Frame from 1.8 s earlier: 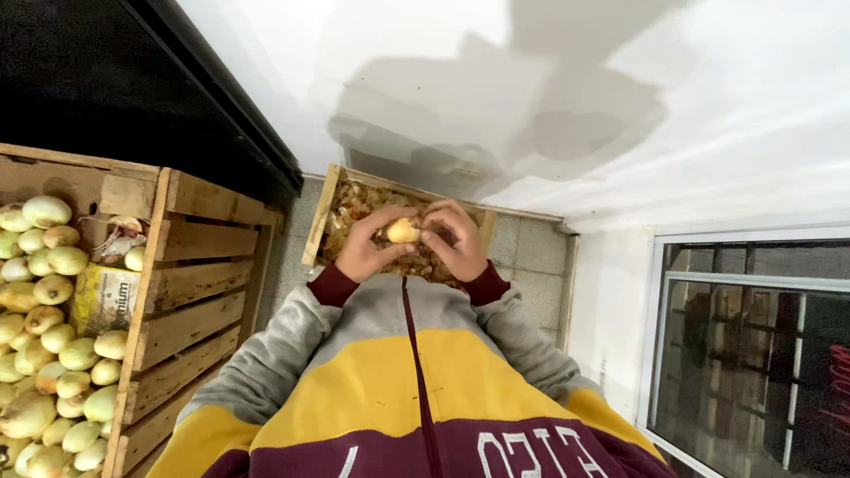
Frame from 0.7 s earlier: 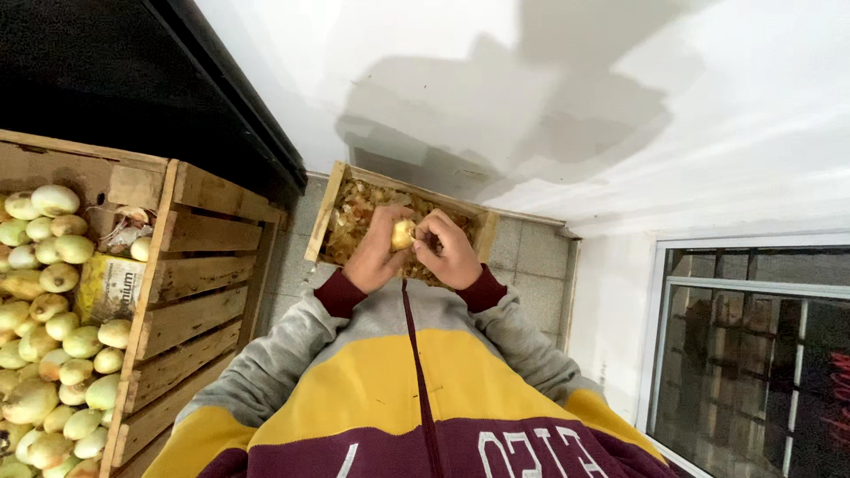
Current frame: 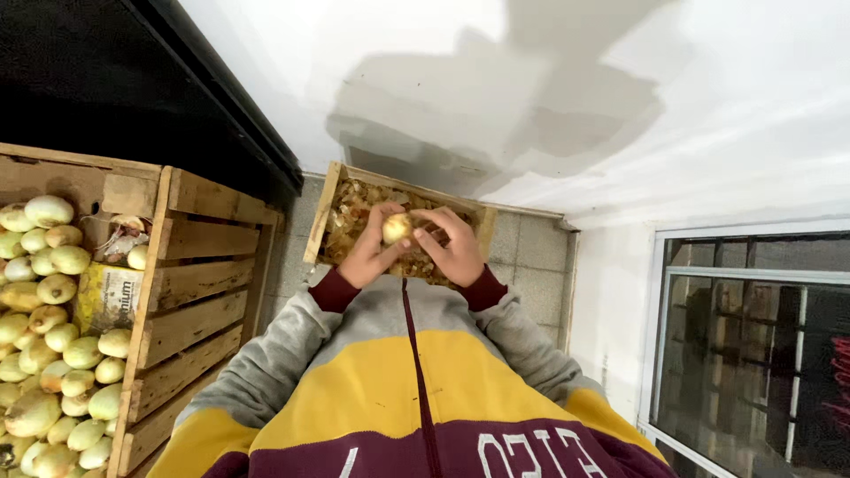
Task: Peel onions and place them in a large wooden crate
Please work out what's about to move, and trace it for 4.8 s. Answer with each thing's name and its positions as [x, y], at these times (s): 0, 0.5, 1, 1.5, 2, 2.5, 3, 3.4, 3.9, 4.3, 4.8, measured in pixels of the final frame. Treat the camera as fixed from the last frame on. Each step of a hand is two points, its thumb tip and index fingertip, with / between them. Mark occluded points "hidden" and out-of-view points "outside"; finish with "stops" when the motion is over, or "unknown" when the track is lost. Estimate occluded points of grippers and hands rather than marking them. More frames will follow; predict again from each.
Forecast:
left hand: [412, 242]/[403, 213] [402, 233]/[401, 207] [380, 216]/[384, 199] [387, 224]/[384, 199] [403, 236]/[397, 202] [410, 239]/[396, 206] [374, 222]/[404, 229] [367, 210]/[393, 213] [368, 205]/[390, 205] [366, 203]/[398, 210] [412, 244]/[401, 208]
right hand: [419, 227]/[414, 212] [417, 235]/[414, 242] [416, 237]/[418, 228] [402, 226]/[418, 262] [410, 228]/[404, 237] [414, 230]/[405, 204] [405, 240]/[406, 238] [409, 263]/[418, 263] [405, 243]/[406, 222] [394, 242]/[400, 252] [403, 240]/[402, 208]

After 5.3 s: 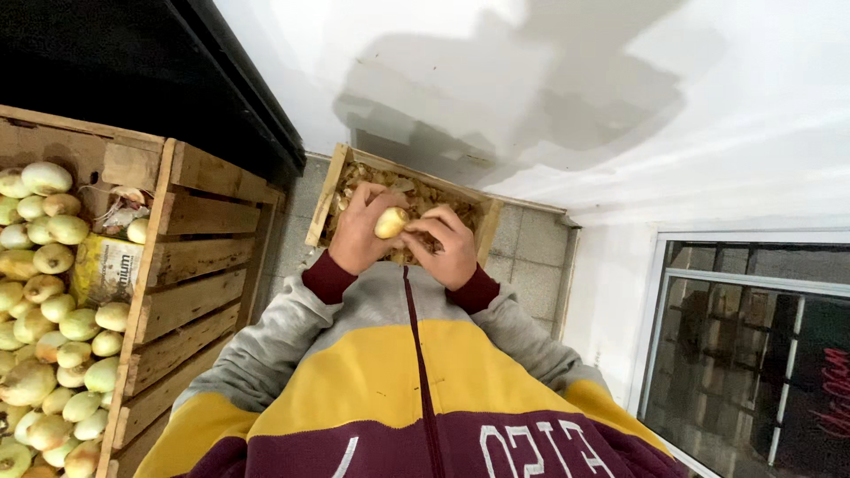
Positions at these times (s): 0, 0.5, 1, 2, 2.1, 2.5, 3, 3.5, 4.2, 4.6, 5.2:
left hand: [405, 235]/[405, 202] [401, 233]/[401, 207] [407, 242]/[398, 213] [418, 253]/[411, 215] [422, 257]/[414, 214] [366, 196]/[391, 197] [383, 209]/[404, 205] [387, 203]/[403, 200] [380, 196]/[399, 193] [405, 222]/[414, 201] [388, 214]/[404, 204]
right hand: [402, 230]/[408, 227] [396, 235]/[403, 235] [401, 234]/[400, 232] [410, 234]/[420, 227] [410, 232]/[419, 233] [402, 247]/[408, 249] [406, 229]/[419, 223] [409, 227]/[419, 219] [408, 227]/[412, 208] [407, 232]/[420, 222] [409, 230]/[414, 220]

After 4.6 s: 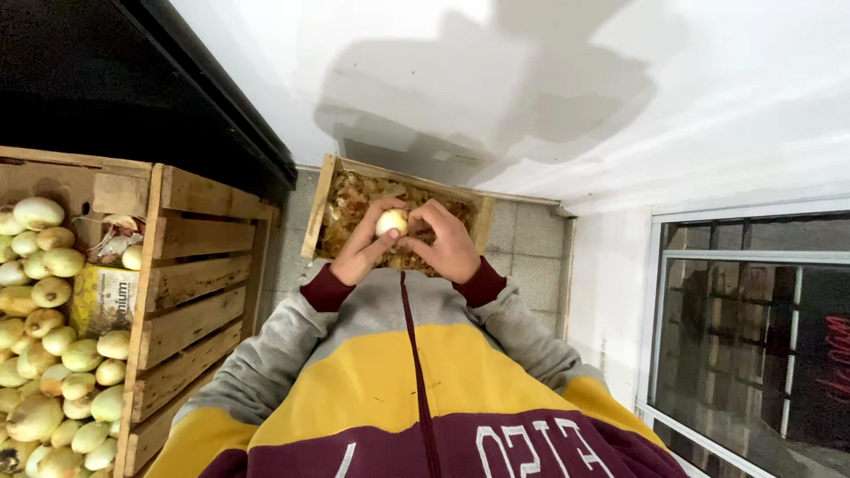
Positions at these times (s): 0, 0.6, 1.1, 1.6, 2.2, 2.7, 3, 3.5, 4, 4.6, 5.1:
left hand: [396, 226]/[403, 204] [378, 219]/[394, 209] [387, 222]/[399, 209] [372, 203]/[397, 200] [375, 203]/[399, 204] [388, 210]/[405, 210] [374, 200]/[393, 197] [394, 213]/[407, 202] stops
right hand: [399, 235]/[411, 225] [400, 233]/[404, 223] [408, 231]/[408, 229] [409, 243]/[411, 228] [407, 238]/[410, 217] [408, 235]/[413, 233] [404, 256]/[410, 253] [412, 230]/[412, 218] [410, 229]/[415, 219] [409, 231]/[416, 223] [409, 233]/[418, 229]

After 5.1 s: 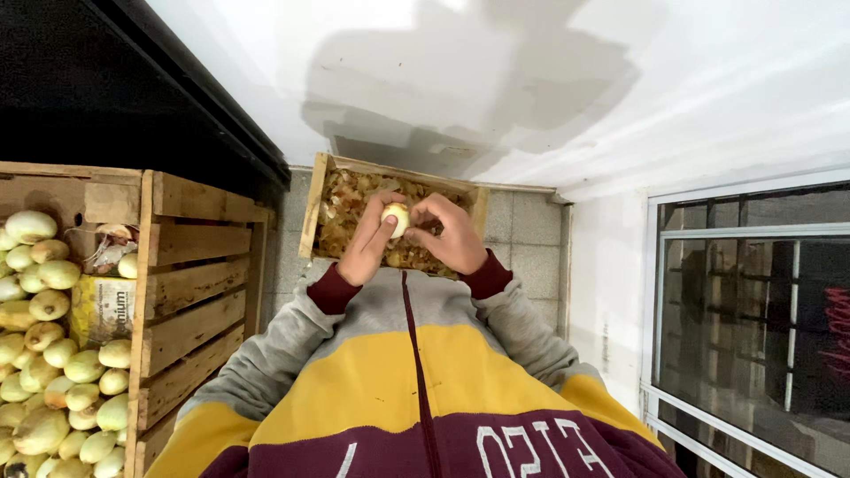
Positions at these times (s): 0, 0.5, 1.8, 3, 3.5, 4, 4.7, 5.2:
small pale onion: [394, 220] [397, 220] [396, 222] [362, 199] [388, 215] [392, 218] [385, 222] [383, 222]
left hand: [390, 210]/[404, 196] [392, 211]/[405, 196] [385, 214]/[400, 202] [342, 183]/[371, 180] [377, 199]/[394, 209] [385, 204]/[400, 211] [373, 199]/[402, 213] [375, 197]/[403, 214]
right hand: [405, 227]/[413, 221] [409, 227]/[416, 222] [409, 227]/[412, 224] [407, 244]/[406, 234] [397, 225]/[405, 214] [399, 229]/[407, 218] [388, 232]/[399, 218] [387, 233]/[398, 229]

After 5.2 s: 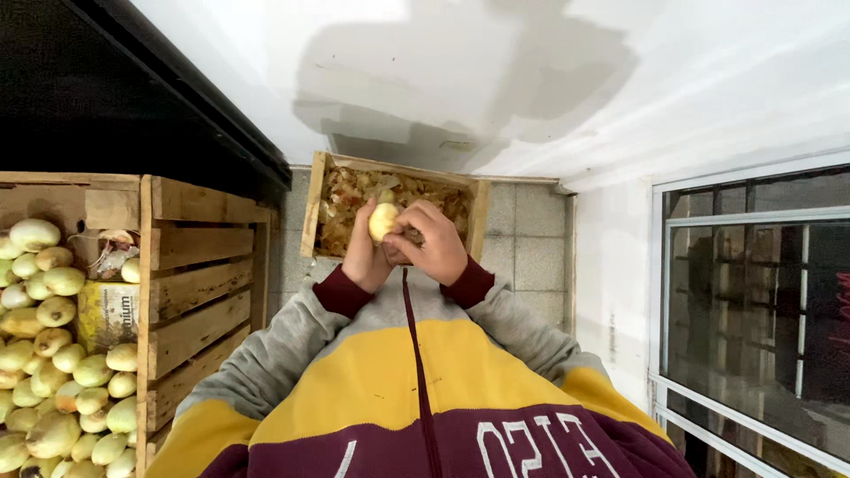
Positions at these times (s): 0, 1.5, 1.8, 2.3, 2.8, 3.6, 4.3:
small pale onion: [382, 222] [371, 206] [380, 207] [390, 214] [390, 213] [389, 221] [369, 231]
left hand: [373, 197]/[402, 213] [346, 192]/[390, 197] [365, 195]/[379, 187] [384, 206]/[391, 204] [379, 202]/[390, 205] [375, 202]/[397, 202] [388, 243]/[380, 232]
right hand: [386, 233]/[397, 229] [392, 254]/[392, 248] [398, 225]/[404, 199] [399, 229]/[411, 224] [404, 221]/[409, 222] [400, 232]/[403, 220] [469, 236]/[467, 231]

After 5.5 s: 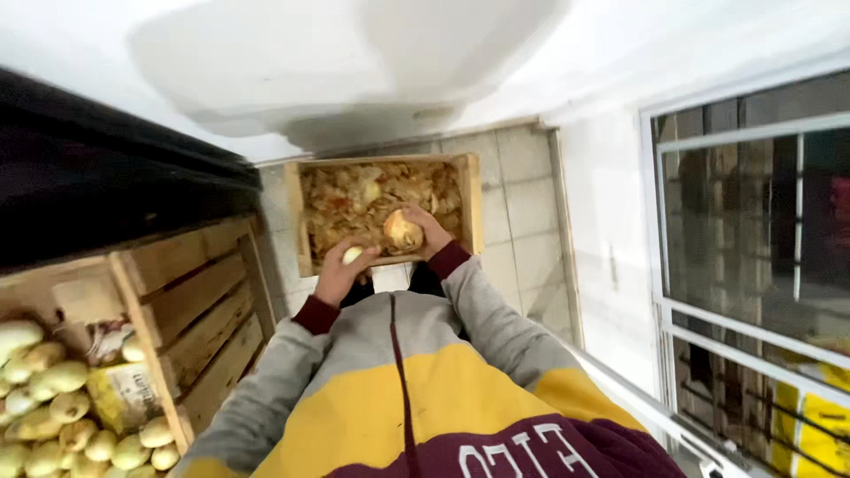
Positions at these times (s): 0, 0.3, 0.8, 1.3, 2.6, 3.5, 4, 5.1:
small pale onion: [353, 255] [339, 252] [254, 355] [186, 461] [77, 434] stops
large golden onion: [402, 230] [391, 214] [337, 240] [285, 321] [368, 267] [381, 234] [371, 236] [375, 258]
left hand: [376, 251]/[372, 246] [346, 239]/[352, 226] [281, 315]/[267, 300] [223, 396]/[185, 407] [368, 274]/[361, 239] [385, 247]/[369, 208] [383, 257]/[365, 207] [370, 274]/[375, 242]
right hand: [401, 212]/[394, 204] [382, 227]/[380, 192] [335, 247]/[322, 217] [281, 333]/[267, 315] [394, 265]/[371, 234] [434, 176]/[427, 181] [392, 221]/[380, 204] [397, 249]/[380, 226]

